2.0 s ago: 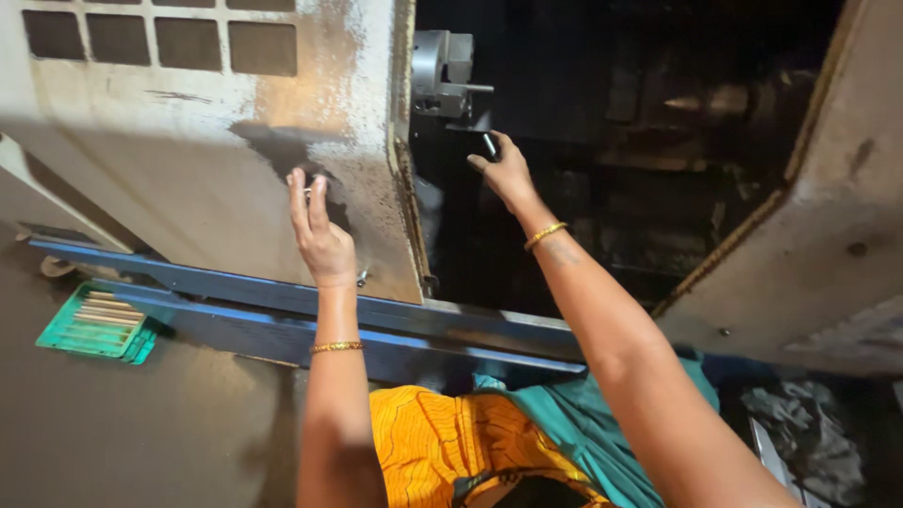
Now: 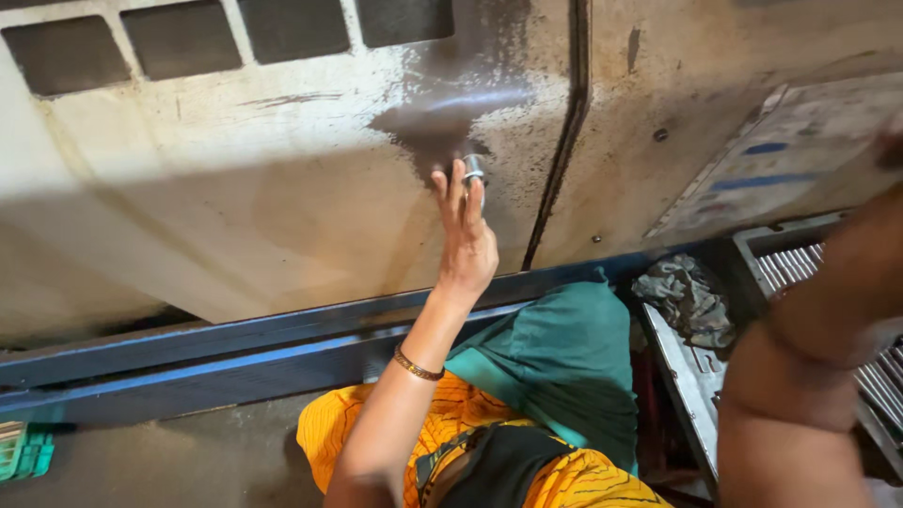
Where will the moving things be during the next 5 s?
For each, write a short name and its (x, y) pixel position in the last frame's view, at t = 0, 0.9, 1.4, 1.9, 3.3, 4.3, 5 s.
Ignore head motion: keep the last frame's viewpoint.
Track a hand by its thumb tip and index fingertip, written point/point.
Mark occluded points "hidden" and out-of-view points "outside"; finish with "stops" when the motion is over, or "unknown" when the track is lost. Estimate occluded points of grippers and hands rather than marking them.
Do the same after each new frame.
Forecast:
beige sliding machine door with window grid: (289, 155) (338, 190) stops
shiny machined steel rod: hidden (573, 295) (611, 306) (646, 315) (734, 341) (701, 337) (699, 330)
small metal gauge: (701, 358) (701, 358) (701, 358) (701, 358) (695, 355) (678, 336) (675, 337)
left hand: (475, 216)/(479, 180) (586, 311)/(572, 278) (604, 303)/(595, 290) (649, 301)/(651, 299) (706, 333)/(698, 347) (687, 313)/(682, 333) (683, 312)/(681, 330)
right hand: (847, 181)/outside (558, 305)/(554, 289) (579, 311)/(574, 301) (635, 320)/(633, 310) (724, 346)/(716, 353) (704, 340)/(692, 347) (697, 335)/(699, 336)

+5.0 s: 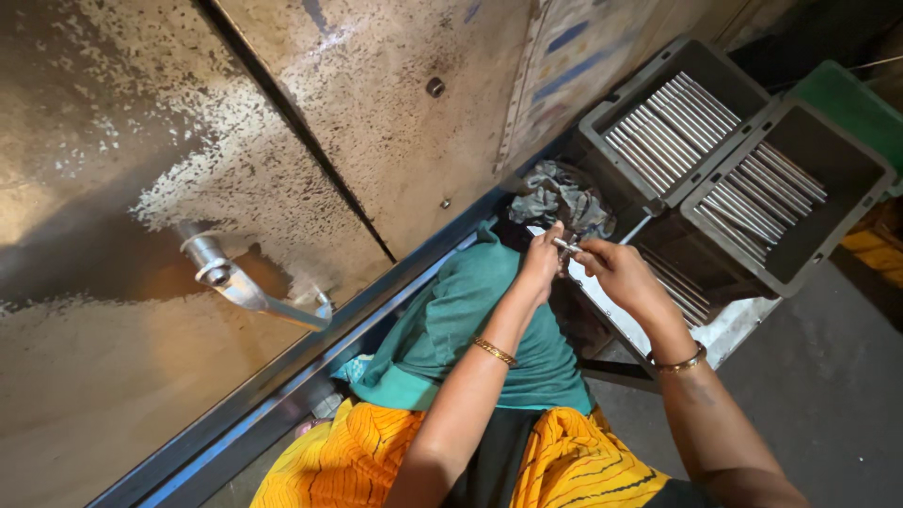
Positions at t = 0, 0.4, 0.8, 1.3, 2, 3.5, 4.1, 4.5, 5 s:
shiny machined steel rod: (577, 250) (583, 250) (619, 227) (630, 196) (643, 150) hidden hidden hidden hidden
small metal gauge: (562, 254) (564, 250) (581, 259) hidden hidden hidden hidden hidden hidden
crumpled grey rag: (562, 199) (562, 199) (562, 199) (562, 199) (562, 199) (554, 180) (545, 197) (572, 186) (554, 190)
left hand: (559, 223)/(564, 243) (558, 221)/(568, 242) (575, 250)/(578, 261) (575, 260)/(571, 256) (589, 234)/(613, 196) (550, 218)/(557, 189) (553, 223)/(565, 201) (573, 214)/(554, 181) (560, 206)/(559, 199)
right hand: (577, 257)/(580, 253) (585, 253)/(579, 260) (625, 233)/(612, 235) (639, 206)/(633, 199) (640, 157)/(644, 139) (556, 203)/(545, 175) (547, 202)/(552, 205) (570, 196)/(573, 183) (547, 219)/(559, 189)

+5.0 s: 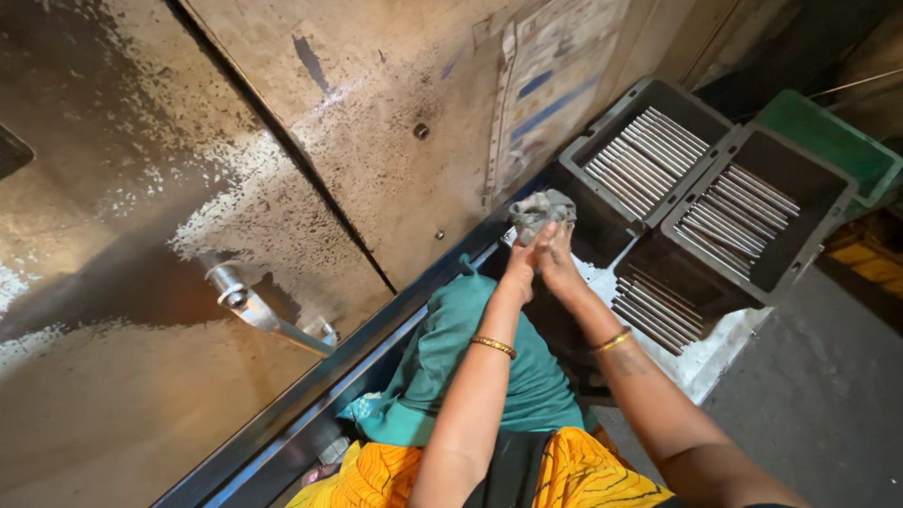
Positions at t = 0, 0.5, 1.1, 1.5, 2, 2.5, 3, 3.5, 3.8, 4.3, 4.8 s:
crumpled grey rag: (543, 216) (531, 229) (560, 269) (539, 247) (577, 248) (528, 227) (546, 231) (542, 239) (539, 222) (553, 236) (547, 226)
left hand: (550, 230)/(550, 224) (523, 217)/(536, 220) (564, 241)/(570, 244) (533, 217)/(542, 220) (547, 227)/(560, 237) (532, 217)/(537, 222) (509, 225)/(545, 227) (516, 220)/(556, 218) (522, 219)/(541, 217) (539, 235)/(538, 222) (551, 242)/(550, 225)
right hand: (539, 243)/(548, 214) (542, 256)/(537, 253) (560, 267)/(535, 220) (547, 251)/(546, 202) (544, 216)/(554, 185) (533, 214)/(550, 179) (521, 245)/(520, 218) (545, 211)/(541, 227) (549, 197)/(538, 206) (555, 206)/(556, 222) (544, 247)/(541, 226)

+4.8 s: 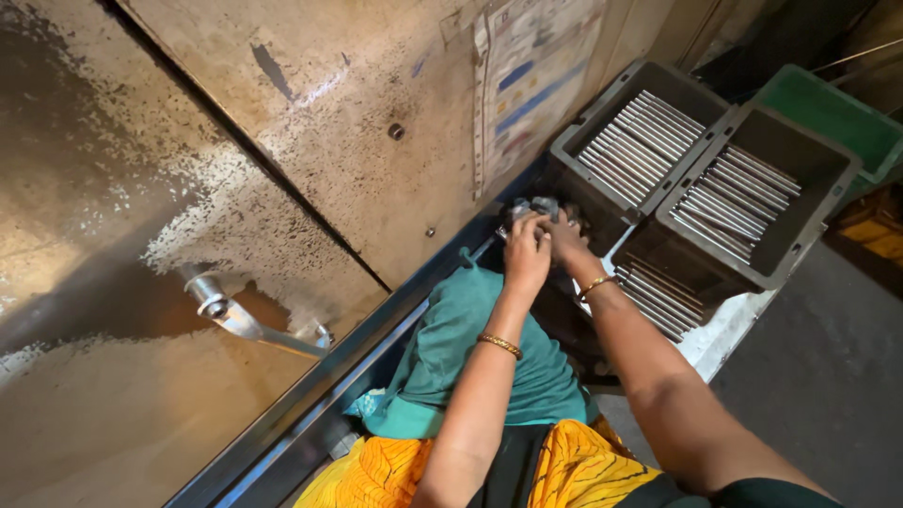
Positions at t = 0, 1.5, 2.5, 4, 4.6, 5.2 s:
plain steel rod: hidden (616, 270) (443, 285) (269, 246) stops
left hand: (547, 235)/(546, 217) (600, 288)/(603, 257) (469, 369)/(467, 330) (186, 308)/(142, 266) (198, 309)/(161, 265) (201, 305)/(169, 259)
right hand: (543, 239)/(539, 218) (630, 244)/(633, 221) (431, 277)/(407, 226) (244, 231)/(224, 177) stops

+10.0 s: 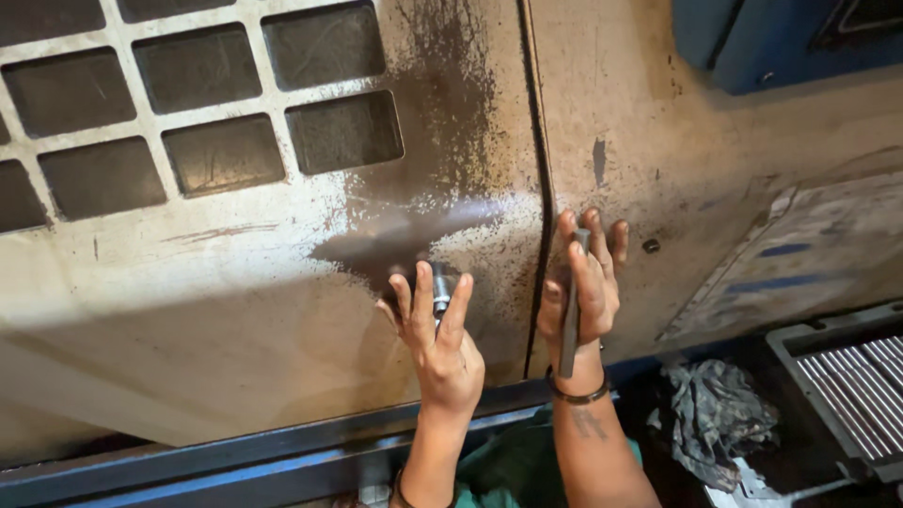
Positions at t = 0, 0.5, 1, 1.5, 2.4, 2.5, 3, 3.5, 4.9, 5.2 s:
plain steel rod: (573, 303) (556, 306) (541, 307) (559, 310) (554, 305) (553, 305) (552, 309) (553, 315) (564, 293) (560, 298)
left hand: (450, 320)/(469, 281) (456, 324)/(474, 285) (457, 340)/(474, 301) (452, 341)/(475, 290) (437, 343)/(468, 277) (434, 344)/(467, 277) (431, 351)/(466, 280) (430, 352)/(466, 282) (446, 346)/(471, 294) (450, 339)/(472, 299)
right hand: (556, 278)/(574, 243) (533, 274)/(550, 248) (513, 277)/(522, 256) (532, 301)/(539, 265) (543, 299)/(543, 266) (539, 297)/(543, 265) (536, 303)/(543, 273) (540, 305)/(544, 277) (542, 267)/(535, 255) (537, 266)/(540, 255)

